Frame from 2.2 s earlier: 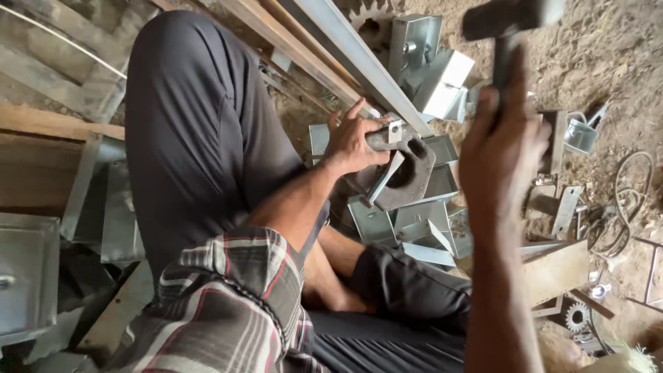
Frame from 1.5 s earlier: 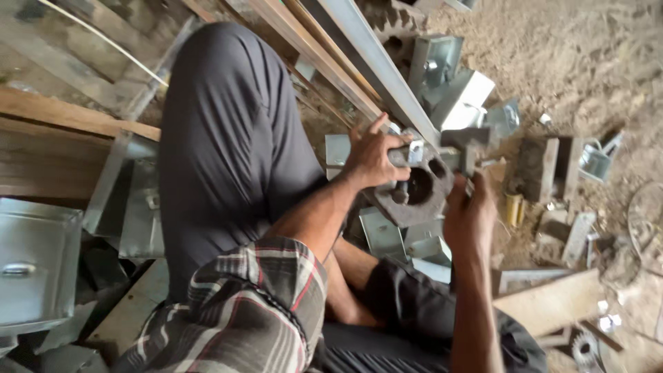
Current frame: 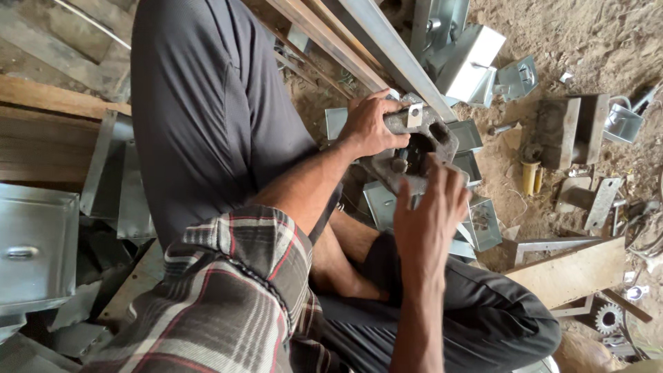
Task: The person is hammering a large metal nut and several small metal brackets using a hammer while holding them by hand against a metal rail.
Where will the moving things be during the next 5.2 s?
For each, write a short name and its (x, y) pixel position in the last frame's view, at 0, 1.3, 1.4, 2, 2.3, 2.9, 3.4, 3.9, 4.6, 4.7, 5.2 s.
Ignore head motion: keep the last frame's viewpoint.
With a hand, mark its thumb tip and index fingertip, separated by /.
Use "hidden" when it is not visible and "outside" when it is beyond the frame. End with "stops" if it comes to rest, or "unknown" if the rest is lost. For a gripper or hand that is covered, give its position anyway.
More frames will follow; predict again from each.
metal-handled hammer: (435, 192) (430, 213) (430, 213) (430, 213) (431, 214) (464, 136) (476, 86) (484, 104) (566, 52) (445, 136) (433, 126)
right hand: (405, 183)/(436, 157) (425, 360)/(429, 360) (425, 359)/(428, 358) (436, 337)/(437, 336) (444, 218)/(450, 219) (452, 150)/(477, 116) (471, 106)/(481, 73) (470, 122)/(481, 88) (505, 106)/(536, 76) (428, 136)/(432, 106) (446, 132)/(458, 103)

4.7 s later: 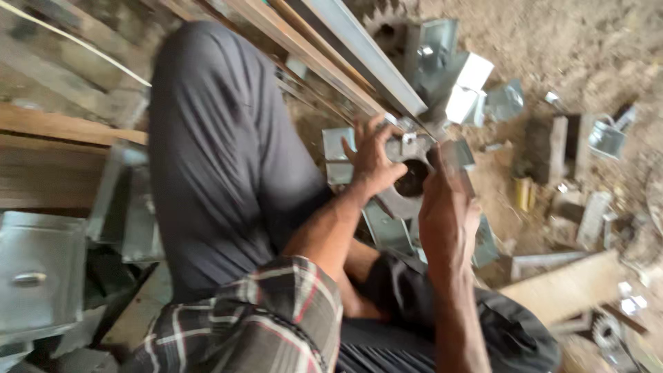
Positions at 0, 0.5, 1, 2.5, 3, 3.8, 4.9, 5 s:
metal-handled hammer: (448, 166) (436, 155) (435, 159) (441, 141) (491, 190) (454, 143) (542, 198) (542, 206)
large hexagonal metal nut: (410, 177) (410, 177) (410, 177) (410, 177) (415, 182) (421, 174) (456, 233) (456, 233)
small metal bracket with hole: (408, 143) hidden hidden hidden hidden hidden (514, 247) (516, 258)
left hand: (399, 162)/(400, 131) (401, 164)/(400, 135) (401, 165)/(402, 138) (406, 168)/(401, 139) (405, 172)/(406, 141) (408, 160)/(402, 101) (443, 154)/(444, 132) (442, 161)/(449, 130)
right hand: (431, 169)/(435, 140) (448, 163)/(460, 136) (444, 173)/(452, 143) (452, 184)/(448, 140) (434, 188)/(454, 192) (438, 176)/(476, 162) (526, 228)/(520, 209) (526, 236)/(518, 215)

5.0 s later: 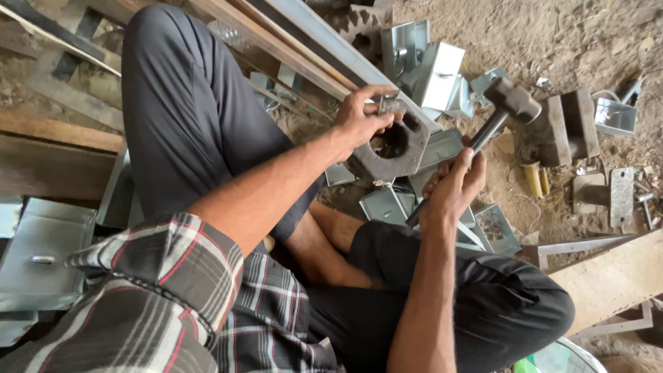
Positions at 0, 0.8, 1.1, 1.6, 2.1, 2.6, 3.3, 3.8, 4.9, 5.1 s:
metal-handled hammer: (487, 132) (480, 148) (476, 144) (451, 152) (468, 184) (468, 177) (468, 187) (465, 187) (486, 195) (477, 199)
small metal bracket with hole: (388, 104) (414, 105) (404, 116) stops
steel punch with round head: hidden hidden hidden hidden hidden (379, 287) (422, 88) (422, 101) (400, 108) (416, 95)
left hand: (391, 115)/(391, 90) (411, 107)/(413, 99) (416, 106)/(425, 101) (352, 271)/(351, 267) outside (368, 289)/(338, 280) (420, 103)/(423, 92) (420, 118)/(421, 103) (406, 129)/(404, 109) (423, 111)/(420, 98)
right hand: (469, 151)/(462, 139) (467, 158)/(456, 152) (464, 156)/(452, 150) (454, 166)/(438, 162) (471, 184)/(454, 181) (471, 183)/(452, 180) (476, 185)/(454, 183) (478, 186)/(451, 182) (467, 209)/(458, 204) (461, 203)/(453, 197)

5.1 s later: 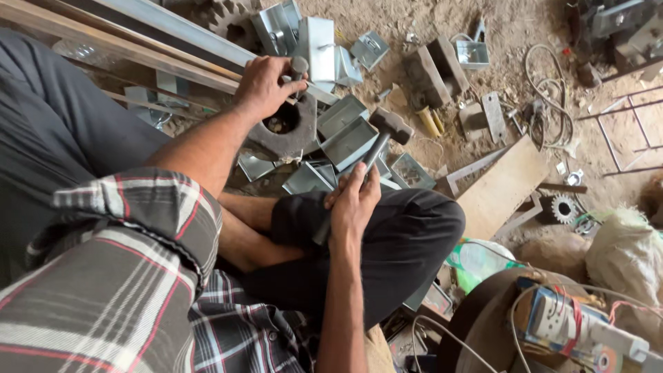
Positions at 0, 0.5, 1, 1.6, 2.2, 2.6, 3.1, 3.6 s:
metal-handled hammer: (373, 155) (333, 154) (276, 155) (306, 155) (284, 154) (301, 151) (294, 151) (302, 155)
steel punch with round head: (296, 75) (285, 80) (275, 83) (301, 85) (293, 89) (294, 92) (296, 86) (294, 80)
left hand: (308, 88)/(302, 76) (292, 91)/(283, 78) (282, 98)/(276, 83) (305, 98)/(295, 74) (297, 103)/(289, 82) (299, 104)/(290, 82) (299, 101)/(289, 81) (299, 96)/(293, 73)
right hand: (360, 163)/(353, 160) (317, 168)/(325, 158) (271, 178)/(287, 167) (298, 175)/(310, 175) (285, 187)/(295, 164) (295, 183)/(311, 161) (285, 185)/(302, 157) (299, 152)/(307, 164)

